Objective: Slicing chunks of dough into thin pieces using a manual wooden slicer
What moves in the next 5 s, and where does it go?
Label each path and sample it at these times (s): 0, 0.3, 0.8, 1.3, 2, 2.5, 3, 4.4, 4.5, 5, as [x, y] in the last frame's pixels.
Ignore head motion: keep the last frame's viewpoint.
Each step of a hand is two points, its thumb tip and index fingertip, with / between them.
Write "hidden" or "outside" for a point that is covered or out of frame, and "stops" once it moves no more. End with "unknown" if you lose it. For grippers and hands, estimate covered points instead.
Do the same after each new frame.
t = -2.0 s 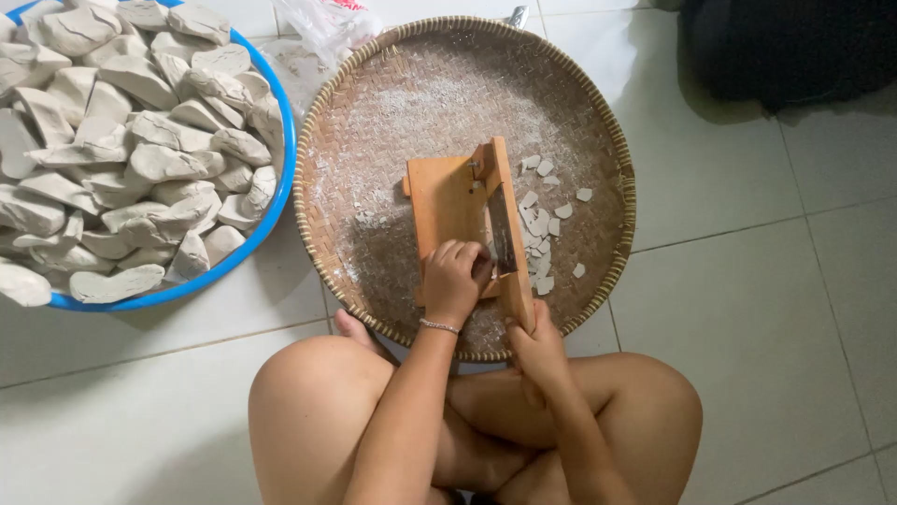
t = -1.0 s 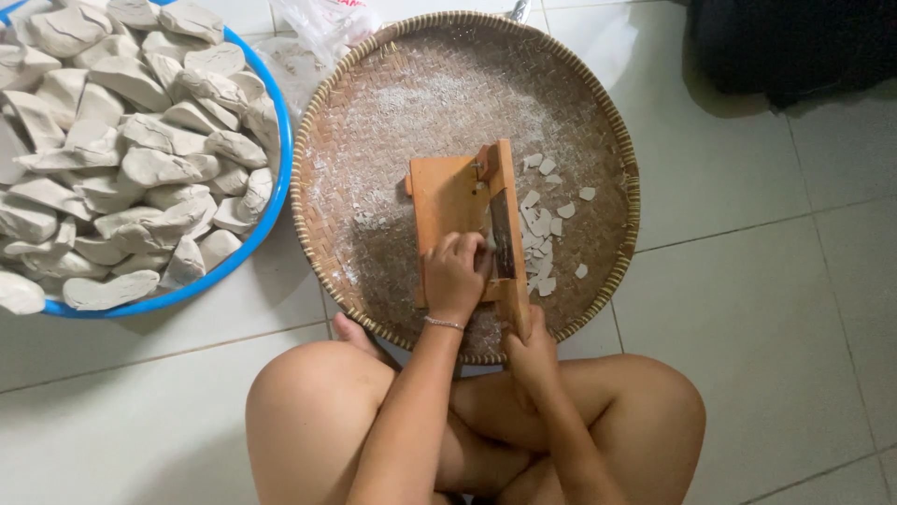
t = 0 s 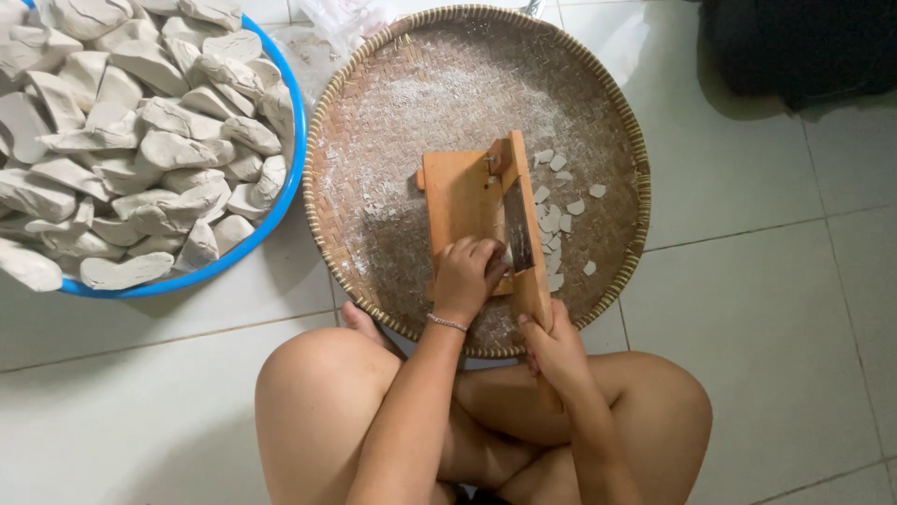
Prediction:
wooden slicer with lever blade: [506, 227] [504, 226] [506, 225] [496, 213] stops
small stub of grey dough: [500, 258] [498, 261] [502, 258] [496, 249] stops
left hand: [507, 268]/[499, 252] [504, 266]/[499, 249] [507, 266]/[500, 242] [501, 251]/[492, 241] [498, 248]/[488, 242] [502, 249]/[492, 233] [496, 244]/[486, 240] [500, 245]/[489, 244] [499, 249]/[492, 241] [496, 244]/[489, 229]
right hand: [523, 319]/[530, 309] [522, 319]/[529, 308] [514, 323]/[523, 310] [515, 306]/[522, 295] [524, 305]/[528, 295] [513, 304]/[527, 297] [516, 297]/[525, 287] [520, 304]/[529, 296] [515, 305]/[527, 291] [513, 303]/[526, 293]

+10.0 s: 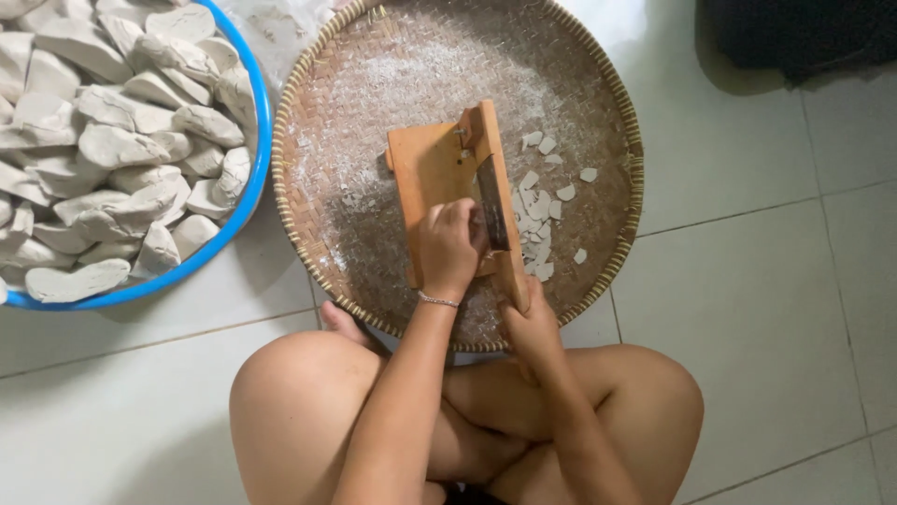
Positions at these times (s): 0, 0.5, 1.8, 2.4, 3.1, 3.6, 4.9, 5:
wooden slicer with lever blade: [482, 202] [487, 200] [477, 219] [475, 225] [487, 211] stops
left hand: [479, 224]/[473, 206] [515, 211]/[517, 193] [499, 257]/[497, 243] [488, 261]/[483, 242] [498, 276]/[499, 250] [464, 253]/[458, 218] [176, 137]/[111, 117] [164, 145]/[88, 115]
right hand: [498, 302]/[510, 286] [500, 299]/[511, 286] [527, 301]/[524, 270] [526, 304]/[524, 272] [528, 258]/[518, 240] [573, 272]/[554, 254] [563, 280]/[557, 273] [560, 277]/[553, 267]

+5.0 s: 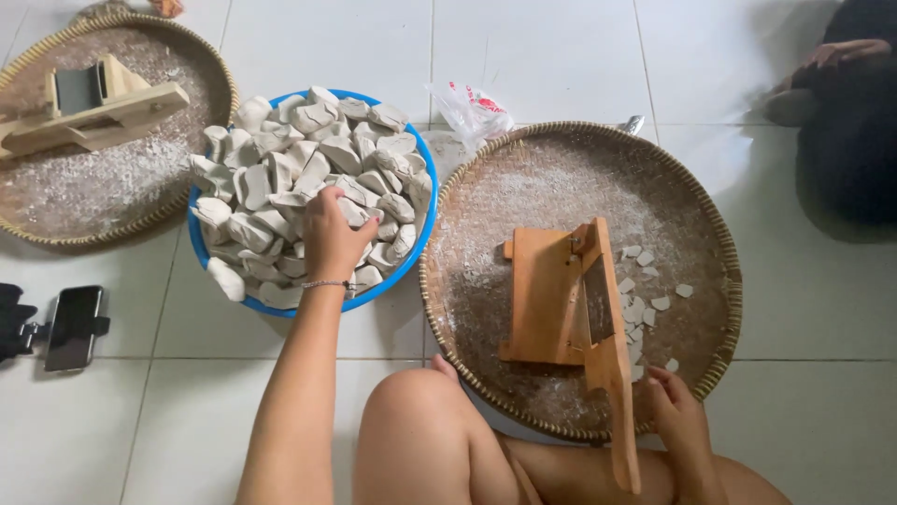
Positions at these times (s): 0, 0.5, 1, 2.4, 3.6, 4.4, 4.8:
oblong chunk of grey dough: [350, 210] [379, 265] [461, 289] [570, 318] stops
left hand: [372, 219]/[340, 195] [350, 269]/[364, 237] [455, 301]/[437, 252] [567, 327]/[563, 305] [566, 333]/[567, 310] [566, 330]/[567, 311] [567, 324]/[564, 309]
right hand: [653, 381]/[646, 372] [654, 392]/[648, 379] [650, 394]/[644, 377] [635, 398]/[638, 371] [593, 354]/[618, 322] [592, 417]/[591, 410] [615, 405]/[627, 425]

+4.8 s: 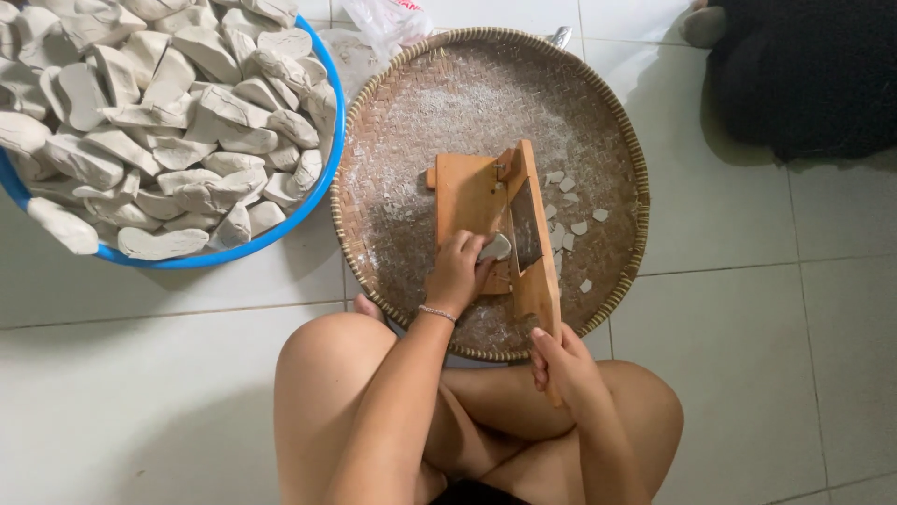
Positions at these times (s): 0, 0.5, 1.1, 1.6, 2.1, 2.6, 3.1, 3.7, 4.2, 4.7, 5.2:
right hand: [535, 330]/[547, 347] [519, 331]/[516, 344] [512, 340]/[510, 350] [538, 322]/[534, 332] [517, 335]/[512, 343] [512, 334]/[510, 339] [534, 320]/[535, 334] [511, 333]/[508, 341] [512, 335]/[510, 348] [544, 314]/[542, 332] [516, 337]/[514, 346]

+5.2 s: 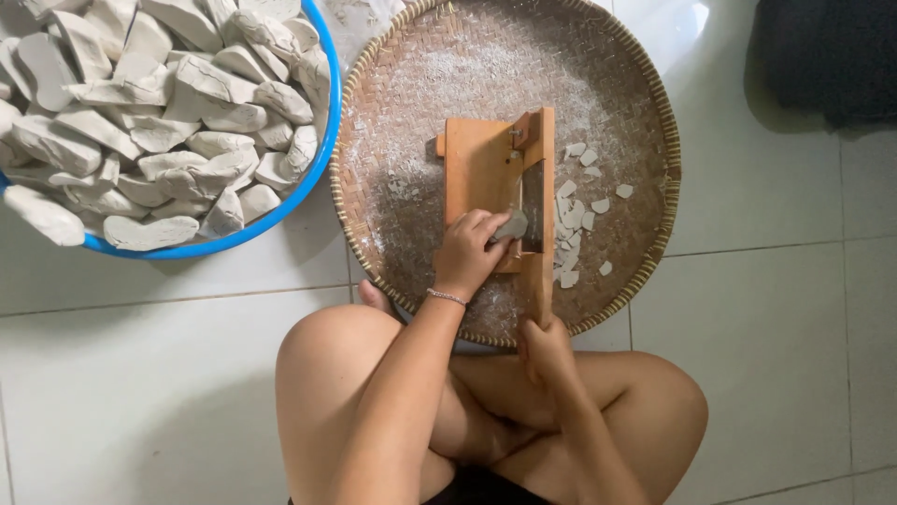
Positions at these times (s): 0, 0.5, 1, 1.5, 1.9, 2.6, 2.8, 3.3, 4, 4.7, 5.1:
right hand: [529, 325]/[527, 335] [523, 327]/[519, 335] [561, 309]/[554, 327] [527, 324]/[527, 339] [524, 325]/[522, 331] [570, 306]/[558, 320] [553, 313]/[553, 325] [527, 326]/[525, 334] [539, 317]/[542, 330] stops

